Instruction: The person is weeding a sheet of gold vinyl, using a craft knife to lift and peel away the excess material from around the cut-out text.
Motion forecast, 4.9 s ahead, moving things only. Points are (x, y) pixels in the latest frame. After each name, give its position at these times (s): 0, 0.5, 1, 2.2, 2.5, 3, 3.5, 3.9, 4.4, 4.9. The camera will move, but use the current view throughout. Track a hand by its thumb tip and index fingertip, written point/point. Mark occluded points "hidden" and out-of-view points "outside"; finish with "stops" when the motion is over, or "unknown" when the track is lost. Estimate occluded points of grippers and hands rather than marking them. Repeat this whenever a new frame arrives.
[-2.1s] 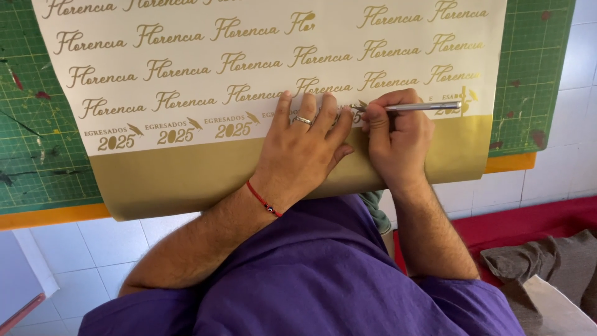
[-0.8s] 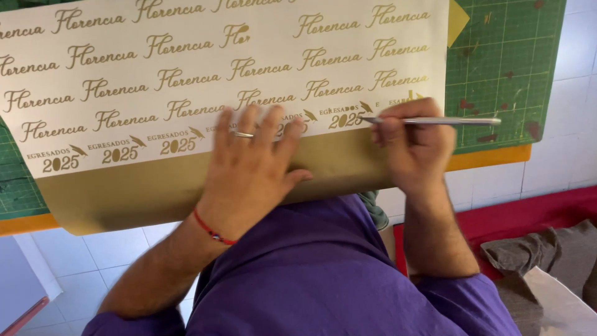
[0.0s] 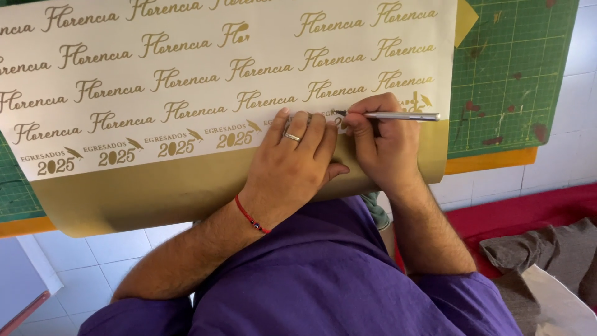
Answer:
silver craft knife: (388, 115) (391, 114) (386, 113) (425, 120) (419, 114) (409, 115) (398, 120) (428, 106) (425, 107) (419, 109)
left hand: (353, 166)/(329, 124) (350, 166)/(328, 124) (350, 162)/(329, 120) (357, 158)/(333, 111) (358, 163)/(349, 114) (359, 161)/(344, 116) (363, 157)/(345, 116) (360, 158)/(343, 118) (364, 161)/(346, 114) (364, 163)/(350, 112)
right hand: (352, 110)/(356, 114) (352, 108)/(357, 111) (350, 111)/(355, 115) (381, 111)/(382, 115) (378, 107)/(381, 113) (370, 110)/(374, 115) (365, 112)/(370, 116) (386, 99)/(389, 109) (383, 101)/(389, 110) (379, 103)/(381, 114)

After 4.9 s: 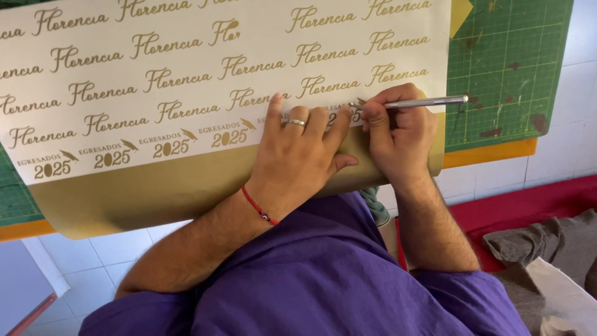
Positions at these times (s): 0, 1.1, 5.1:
silver craft knife: (412, 103) (437, 91) outside
right hand: (371, 98)/(375, 109) (401, 86)/(399, 96) outside

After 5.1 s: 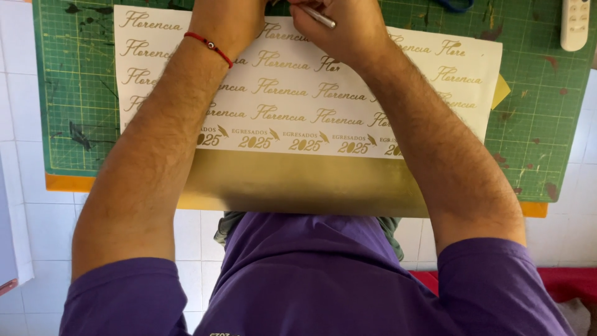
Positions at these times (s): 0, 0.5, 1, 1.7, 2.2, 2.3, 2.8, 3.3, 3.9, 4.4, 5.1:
gold vinyl sheet with lettering on white backing: (306, 116) (306, 116) (306, 116) (306, 116) (306, 116) (306, 116) (306, 116) (306, 116) (310, 106) (314, 106) (333, 104)
silver craft knife: (314, 14) (424, 75) (531, 200) (472, 187) (479, 187) (479, 186) (492, 189) (445, 193) (428, 185) (427, 183) (488, 179)
right hand: (297, 8)/(302, 10) (384, 69)/(388, 62) (506, 179)/(513, 173) (453, 167)/(462, 173) (458, 166)/(467, 172) (459, 166)/(467, 171) (469, 169)/(477, 172) (427, 173)/(434, 177) (409, 167)/(418, 171) (406, 165)/(414, 168) (453, 161)/(466, 164)

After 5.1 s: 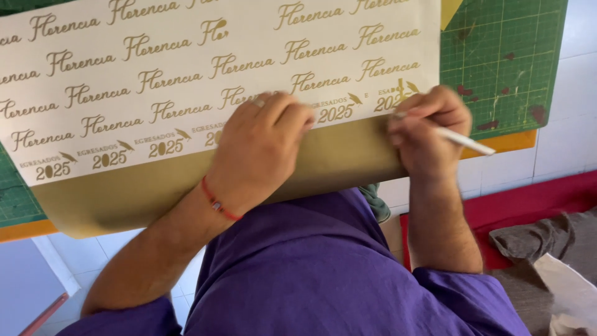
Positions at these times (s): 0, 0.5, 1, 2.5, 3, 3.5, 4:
gold vinyl sheet with lettering on white backing: (213, 95) (196, 100) (202, 98) (204, 97) (202, 96) (195, 103) (200, 101)
silver craft knife: (443, 133) (381, 172) (321, 168) (432, 159) (346, 168) (274, 166) (272, 165)
left hand: (302, 117)/(305, 127) (279, 163)/(280, 167) (260, 136)/(256, 143) (253, 122)/(260, 131) (250, 179)/(257, 176) (205, 150)/(203, 147) (214, 148)/(216, 143)
right hand: (399, 120)/(415, 120) (343, 149)/(357, 149) (300, 149)/(301, 154) (395, 138)/(413, 139) (313, 146)/(322, 149) (248, 148)/(256, 148) (247, 148)/(256, 150)

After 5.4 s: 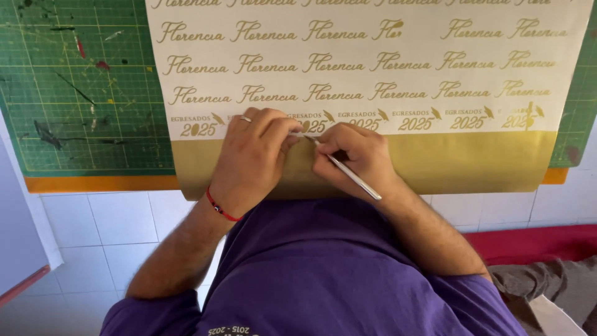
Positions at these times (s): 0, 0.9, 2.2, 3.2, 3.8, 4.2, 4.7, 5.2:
gold vinyl sheet with lettering on white backing: (364, 88) (361, 87) (379, 102) (381, 97) (375, 103) (360, 104) (351, 105) (344, 108)
silver craft knife: (343, 167) (343, 164) (342, 178) (329, 164) (313, 199) (265, 171) (266, 169) (277, 164)
left hand: (300, 135)/(298, 132) (305, 136)/(302, 134) (271, 157)/(273, 157) (279, 137)/(281, 137) (201, 144)/(208, 148) (218, 153)/(220, 144) (221, 154)/(221, 148) (219, 141)/(220, 143)
right hand: (314, 151)/(325, 150) (318, 146)/(327, 149) (308, 161)/(318, 155) (303, 149)/(312, 152) (283, 180)/(295, 181) (240, 156)/(250, 157) (240, 154)/(249, 157) (244, 152)/(255, 154)

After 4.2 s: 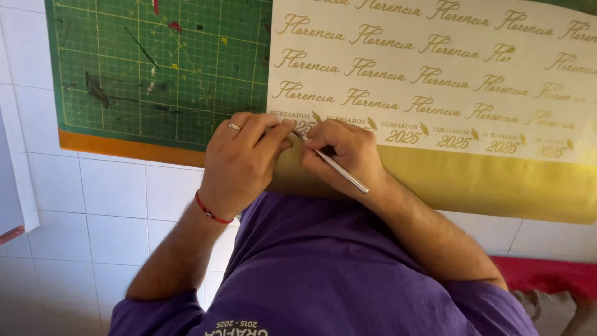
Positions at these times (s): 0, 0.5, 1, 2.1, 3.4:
gold vinyl sheet with lettering on white backing: (459, 105) (458, 103) (458, 104) outside outside
silver craft knife: (330, 161) (330, 159) (342, 156) (522, 154) (541, 72)
left hand: (290, 135)/(290, 126) (293, 136)/(290, 131) (290, 123)/(288, 126) outside unknown
right hand: (305, 142)/(317, 144) (305, 140)/(315, 144) (309, 139)/(321, 142) (489, 122)/(506, 116) (535, 75)/(538, 66)

